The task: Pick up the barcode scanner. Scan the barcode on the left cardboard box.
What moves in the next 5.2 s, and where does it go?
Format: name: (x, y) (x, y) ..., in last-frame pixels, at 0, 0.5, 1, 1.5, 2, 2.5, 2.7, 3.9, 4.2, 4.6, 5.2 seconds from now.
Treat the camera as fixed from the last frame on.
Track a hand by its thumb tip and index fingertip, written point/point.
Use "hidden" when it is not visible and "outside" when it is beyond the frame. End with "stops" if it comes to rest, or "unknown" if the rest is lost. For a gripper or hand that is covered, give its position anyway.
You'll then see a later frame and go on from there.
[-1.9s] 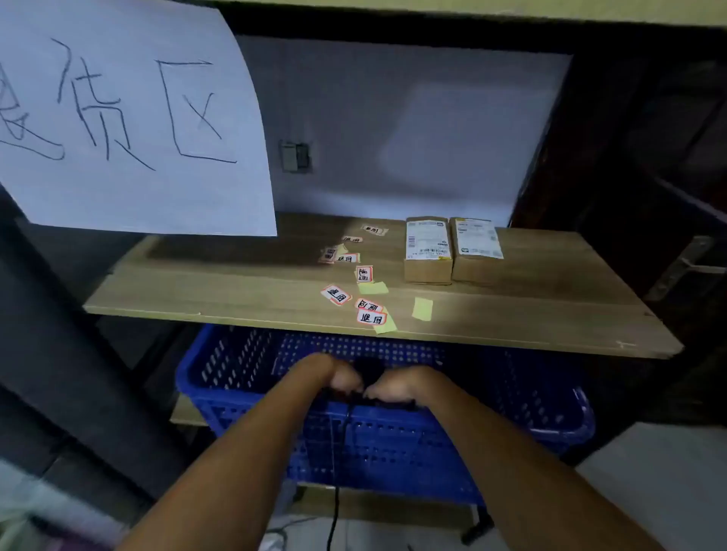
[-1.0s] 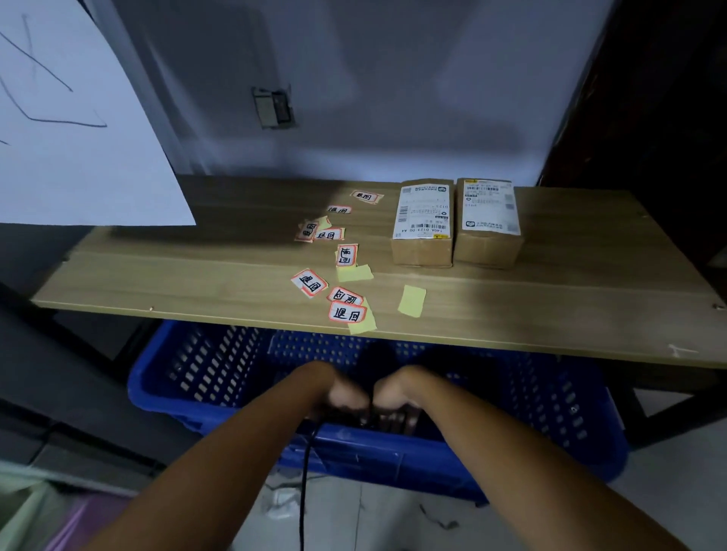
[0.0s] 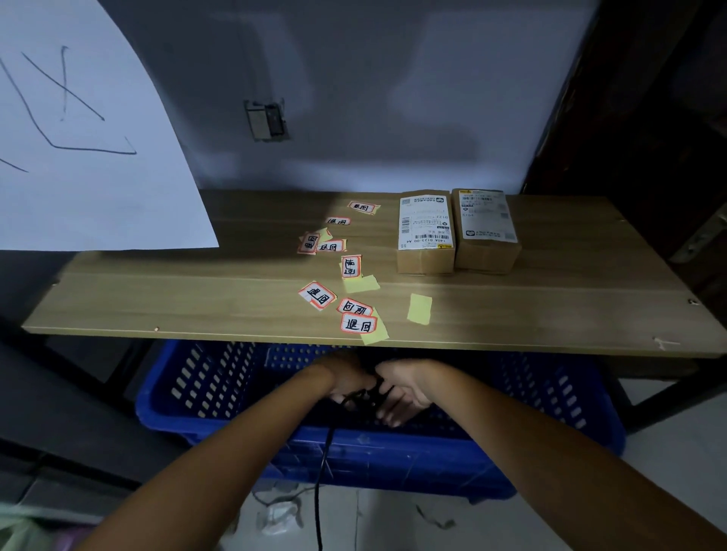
black barcode scanner: (369, 392) (377, 376) (409, 400) (413, 404) (423, 370) (471, 313) (486, 271) (458, 227) (468, 250) (474, 249) (492, 203)
small cardboard box with shipping label: (426, 232) (426, 232) (426, 232) (426, 232) (426, 232) (426, 232) (423, 231) (414, 202) (397, 222) (397, 208) (406, 218)
left hand: (373, 384)/(371, 390) (379, 370)/(378, 373) (361, 358)/(367, 384) (355, 305)/(375, 316) (396, 353)/(409, 312) (411, 242)/(424, 217) (422, 209)/(409, 198) (413, 211)/(399, 179) (398, 233)/(367, 198) (392, 221)/(381, 207) (380, 229)/(376, 214)
right hand: (374, 376)/(380, 398) (364, 356)/(362, 371) (384, 372)/(381, 378) (386, 414)/(380, 417) (398, 390)/(385, 376) (448, 331)/(440, 324) (459, 288)/(456, 293) (435, 247)/(436, 245) (439, 267)/(438, 255) (444, 259)/(447, 242) (461, 210)/(463, 203)

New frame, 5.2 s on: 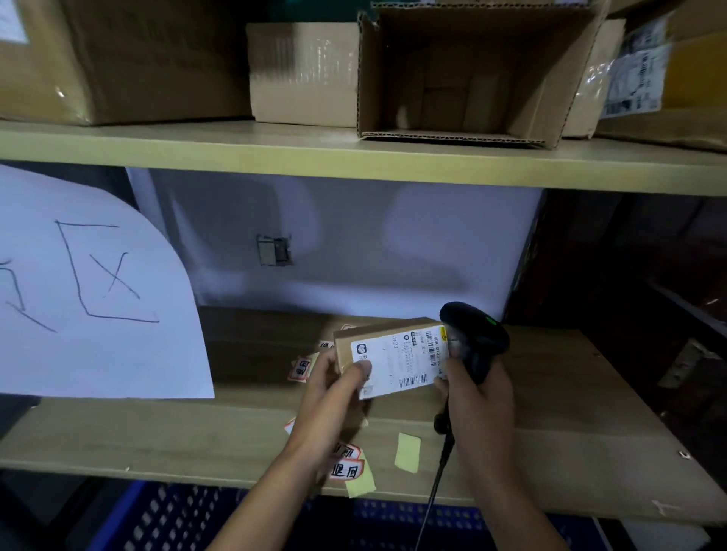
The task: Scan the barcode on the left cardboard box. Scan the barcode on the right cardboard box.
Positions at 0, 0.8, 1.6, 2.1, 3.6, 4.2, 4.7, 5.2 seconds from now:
black barcode scanner: (471, 354) (471, 358) (441, 400) (445, 397) (513, 365) (533, 369) (515, 384) (507, 406)
small cardboard box with shipping label: (394, 358) (399, 343) (394, 342) (394, 342) (388, 339) stops
small cardboard box with shipping label: (472, 361) (472, 361) (472, 361) (472, 361) (467, 356) (470, 351) (451, 366) (449, 361)
left hand: (369, 369)/(366, 353) (402, 362)/(386, 346) (399, 361)/(382, 343) (397, 359)/(383, 340) (470, 359)/(465, 354) (469, 375)/(461, 330) (444, 391)/(430, 352) (447, 386)/(430, 351)
right hand: (444, 357)/(445, 353) (436, 377)/(440, 377) (413, 423)/(419, 424) (413, 427)/(417, 425) (492, 371)/(491, 376) (502, 377)/(507, 372) (483, 395)/(489, 383) (470, 430)/(481, 419)

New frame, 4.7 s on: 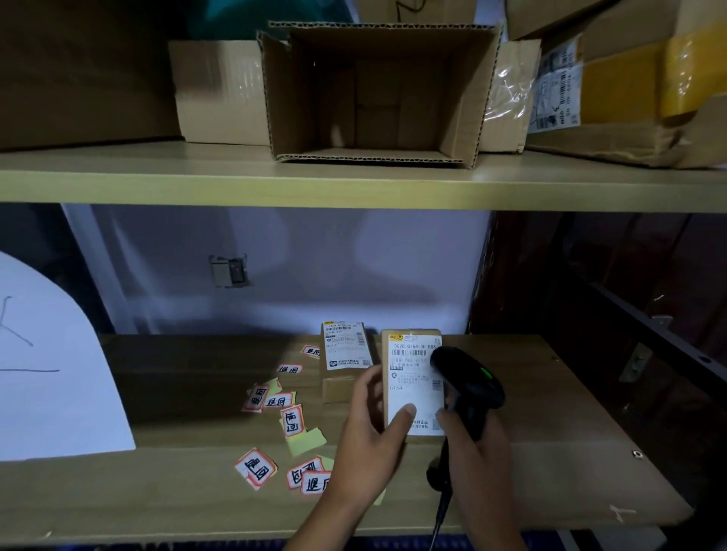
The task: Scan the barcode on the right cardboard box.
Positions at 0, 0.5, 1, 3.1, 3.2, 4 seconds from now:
black barcode scanner: (469, 400) (459, 426) (465, 440) (473, 429) (477, 426) (417, 497)
left hand: (403, 411)/(388, 371) (406, 405)/(388, 369) (406, 406)/(387, 374) (405, 408)/(389, 374) (406, 409)/(388, 374) (349, 379)/(374, 371)
right hand: (438, 414)/(443, 401) (424, 455)/(434, 442) (428, 468)/(438, 487) (440, 453)/(447, 458) (442, 457)/(448, 447) outside/(388, 539)

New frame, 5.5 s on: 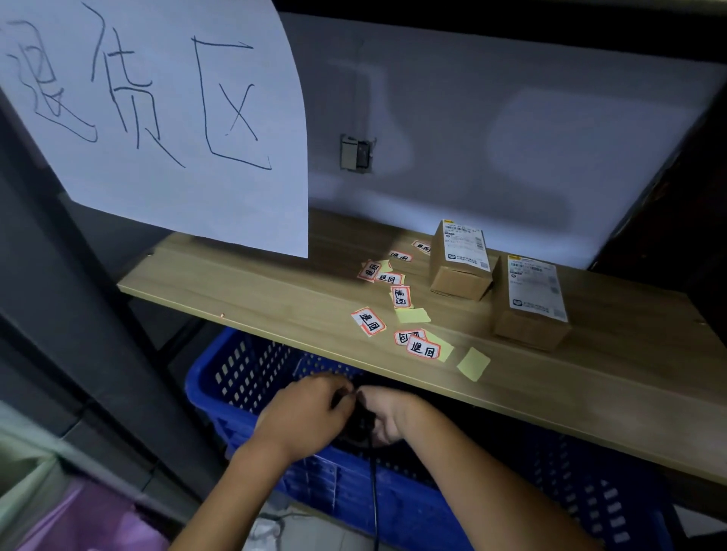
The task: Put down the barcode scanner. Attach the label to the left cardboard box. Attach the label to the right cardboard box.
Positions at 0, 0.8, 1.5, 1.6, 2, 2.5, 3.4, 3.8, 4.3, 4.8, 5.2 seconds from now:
red-bordered white sticker label: (424, 349) (424, 349) (432, 349) (434, 348) (439, 329) (477, 266) stops
left hand: (354, 395)/(356, 389) (397, 366)/(412, 371) (419, 345)/(420, 350) (421, 344)/(421, 352) (430, 333)/(439, 323) (460, 244)/(454, 257) (463, 270)/(475, 255) (476, 272)/(475, 258) (459, 276)/(472, 258) (423, 295)/(433, 288) (406, 336)/(414, 326)
right hand: (342, 413)/(343, 424) (452, 359)/(446, 347) (436, 348)/(428, 330) (436, 349)/(431, 336) (448, 326)/(444, 331) (479, 275)/(474, 273) (484, 278)/(482, 276) (479, 275)/(484, 278) (481, 279)/(496, 274) (464, 316)/(461, 308) (413, 340)/(414, 328)

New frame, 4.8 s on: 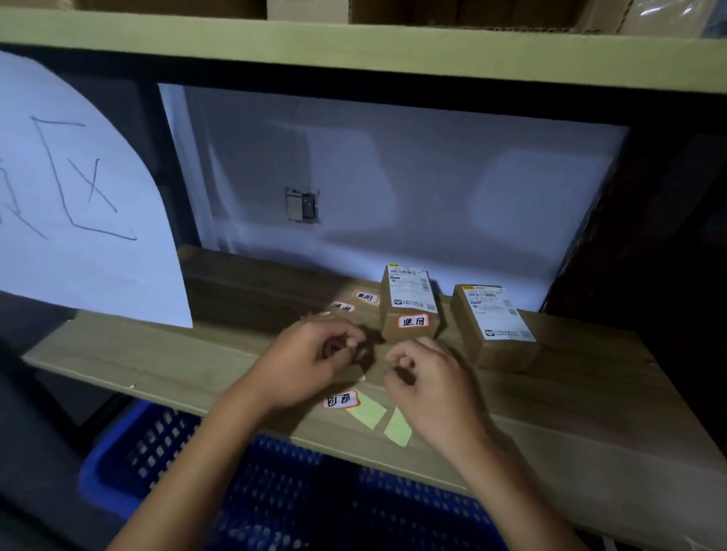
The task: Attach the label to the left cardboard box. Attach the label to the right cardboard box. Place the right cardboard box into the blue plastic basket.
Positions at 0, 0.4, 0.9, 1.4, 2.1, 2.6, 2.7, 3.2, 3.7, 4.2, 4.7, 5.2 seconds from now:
small cardboard box with shipping label: (496, 325) (496, 325) (496, 325) (496, 325) (496, 325) (496, 325) (496, 325) (496, 325) (493, 323) (494, 335) (506, 364) (489, 447)
red-bordered white sticker label: (341, 400) (346, 397) (342, 401) (368, 372) (515, 356) (500, 348) (499, 348) (500, 348) (502, 347) (506, 355) (525, 402) (502, 547)
left hand: (347, 353)/(361, 345) (329, 400)/(343, 387) (331, 404)/(340, 392) (358, 374)/(359, 364) (505, 344)/(512, 340) (496, 348)/(506, 334) (493, 346)/(504, 332) (490, 348)/(502, 336) (496, 354)/(493, 312) (485, 365)/(493, 327) (498, 407)/(507, 358) outside/(467, 486)
right hand: (392, 374)/(389, 366) (337, 404)/(343, 389) (343, 403)/(348, 403) (372, 378)/(376, 376) (524, 364)/(526, 364) (514, 354)/(516, 354) (513, 352)/(517, 352) (511, 352)/(521, 338) (533, 360)/(531, 335) (541, 346)/(518, 347) (571, 401)/(536, 391) outside/(528, 538)

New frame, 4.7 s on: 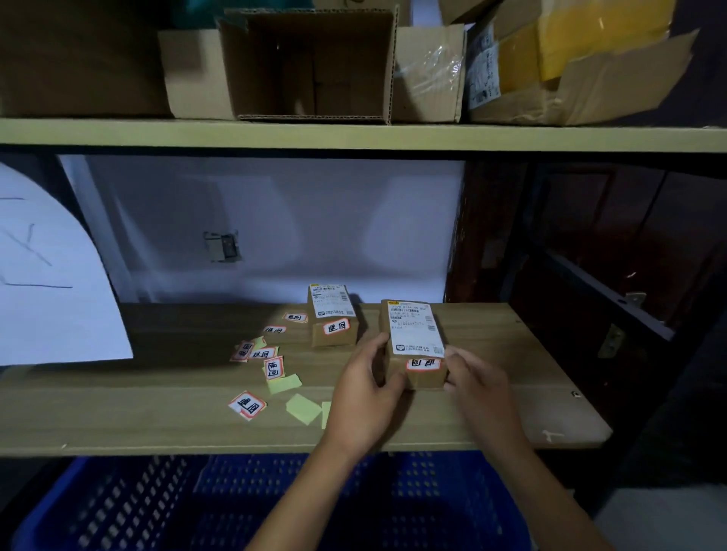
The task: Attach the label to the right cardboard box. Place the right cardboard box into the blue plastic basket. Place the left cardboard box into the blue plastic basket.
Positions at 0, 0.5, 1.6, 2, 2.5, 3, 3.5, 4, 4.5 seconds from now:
small cardboard box with shipping label: (333, 315) (333, 315) (333, 315) (333, 315) (330, 311) (344, 315) (351, 372) (332, 546) (333, 497)
small cardboard box with shipping label: (413, 343) (408, 408) (366, 488) (366, 488) (366, 488) (366, 488) (366, 488) hidden hidden
red-bordered white sticker label: (336, 326) (336, 326) (336, 326) (336, 326) (338, 324) (347, 329) (351, 421) outside (331, 505)
red-bordered white sticker label: (424, 364) (410, 471) hidden hidden hidden hidden hidden hidden hidden
left hand: (403, 371)/(401, 331) (378, 474)/(376, 419) (336, 505)/(340, 478) (301, 354)/(307, 349) (313, 313)/(324, 313) (319, 316)/(332, 324) (310, 397)/(328, 386) outside (300, 482)/(317, 499)
right hand: (449, 351)/(426, 351) (449, 455)/(419, 441) (400, 484)/(384, 467) (380, 355)/(381, 334) (357, 309)/(344, 316) (370, 316)/(354, 309) (387, 393)/(378, 360) outside/(350, 539) (355, 490)/(335, 513)

